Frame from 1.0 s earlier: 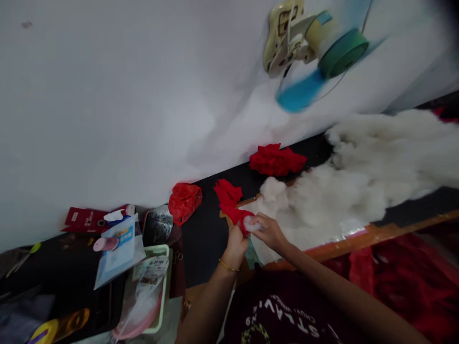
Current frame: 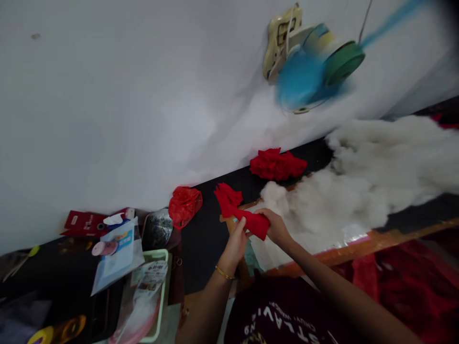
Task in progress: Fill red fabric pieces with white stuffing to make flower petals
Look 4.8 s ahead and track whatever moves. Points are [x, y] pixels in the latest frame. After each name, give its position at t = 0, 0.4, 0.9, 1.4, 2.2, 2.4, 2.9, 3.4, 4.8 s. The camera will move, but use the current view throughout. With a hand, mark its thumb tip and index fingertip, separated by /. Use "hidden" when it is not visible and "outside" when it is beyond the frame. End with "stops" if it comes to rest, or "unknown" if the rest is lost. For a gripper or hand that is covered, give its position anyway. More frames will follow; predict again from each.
red fabric cone with stuffing: [253, 224] [245, 221] [248, 226] [245, 225] [248, 224] [251, 224] [248, 226] [250, 229] [253, 234]
left hand: [244, 218]/[248, 214] [236, 215]/[238, 215] [246, 220]/[246, 220] [239, 218]/[242, 218] [238, 216]/[245, 213] [241, 216]/[249, 212] [247, 217]/[245, 217] [247, 217]/[248, 219] unknown
right hand: [257, 223]/[252, 215] [257, 222]/[254, 222] [255, 228]/[254, 232] [258, 229]/[254, 223] [262, 230]/[258, 219] [261, 229]/[255, 217] [259, 228]/[251, 220] [260, 228]/[251, 219] [261, 227]/[256, 214]

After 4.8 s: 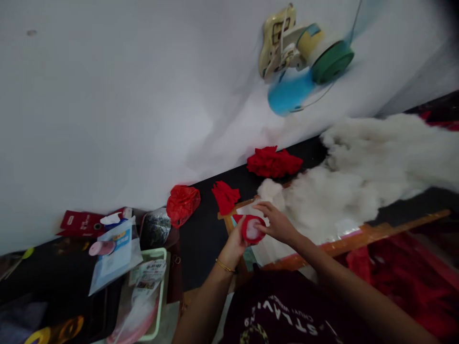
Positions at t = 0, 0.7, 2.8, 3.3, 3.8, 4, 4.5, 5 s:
red fabric cone with stuffing: [250, 229] [249, 215] hidden hidden hidden hidden hidden hidden
flat red fabric cone: hidden hidden hidden hidden [223, 205] [220, 207] [231, 238] [234, 239]
right hand: [258, 223]/[253, 211] [265, 225]/[259, 216] [430, 150]/[420, 152] [277, 228]/[271, 227] [222, 212]/[223, 214] [223, 216]/[225, 217] [230, 243]/[227, 243] [268, 234]/[260, 226]

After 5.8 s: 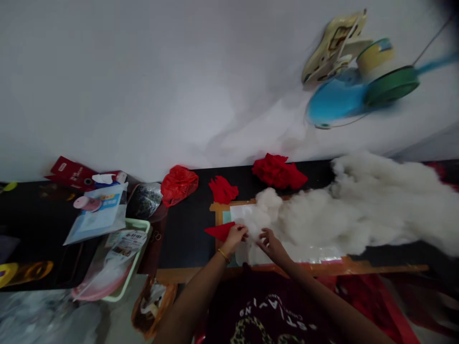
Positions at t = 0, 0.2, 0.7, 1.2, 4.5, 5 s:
left hand: [250, 227]/[248, 231] [250, 228]/[249, 230] [243, 230]/[242, 234] [239, 234]/[237, 236] unknown
right hand: [258, 242]/[257, 231] [255, 236]/[253, 233] [256, 237]/[254, 237] [242, 244]/[236, 228] [252, 262]/[253, 257] [255, 263]/[254, 259]

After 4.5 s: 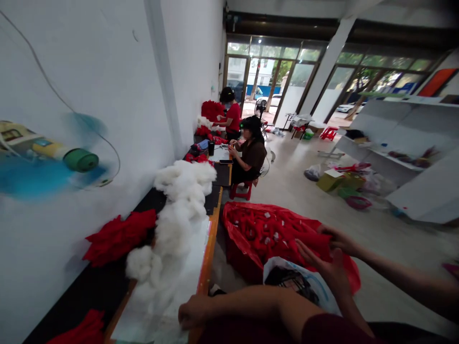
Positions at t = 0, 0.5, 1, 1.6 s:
right hand: [187, 329]/[182, 327] [187, 326]/[181, 327] [169, 333]/[169, 328] [153, 320]/[154, 320]

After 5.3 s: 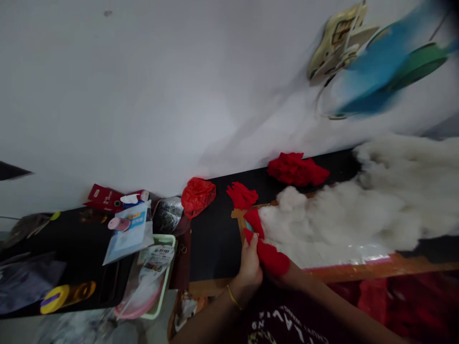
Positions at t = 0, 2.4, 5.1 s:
red fabric cone with stuffing: [270, 256] [233, 240] [233, 240]
wad of white stuffing: hidden [271, 218] [242, 234]
left hand: [257, 231]/[256, 231] [270, 217]/[273, 212] [243, 231]/[244, 228]
right hand: [263, 267]/[251, 247] [303, 243]/[294, 233] [267, 334]/[268, 331]

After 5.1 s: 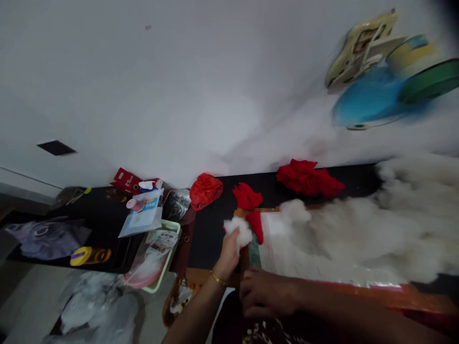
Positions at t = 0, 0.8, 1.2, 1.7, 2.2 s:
wad of white stuffing: [239, 230] [263, 235] [269, 241] [272, 236] [277, 228]
left hand: [240, 227]/[242, 225] [262, 237]/[261, 233] [268, 243]/[263, 230] [265, 228]/[264, 225] [276, 230]/[273, 227]
right hand: [245, 319]/[247, 318] [267, 240]/[265, 234] [276, 242]/[277, 243] [294, 236]/[292, 240] unknown

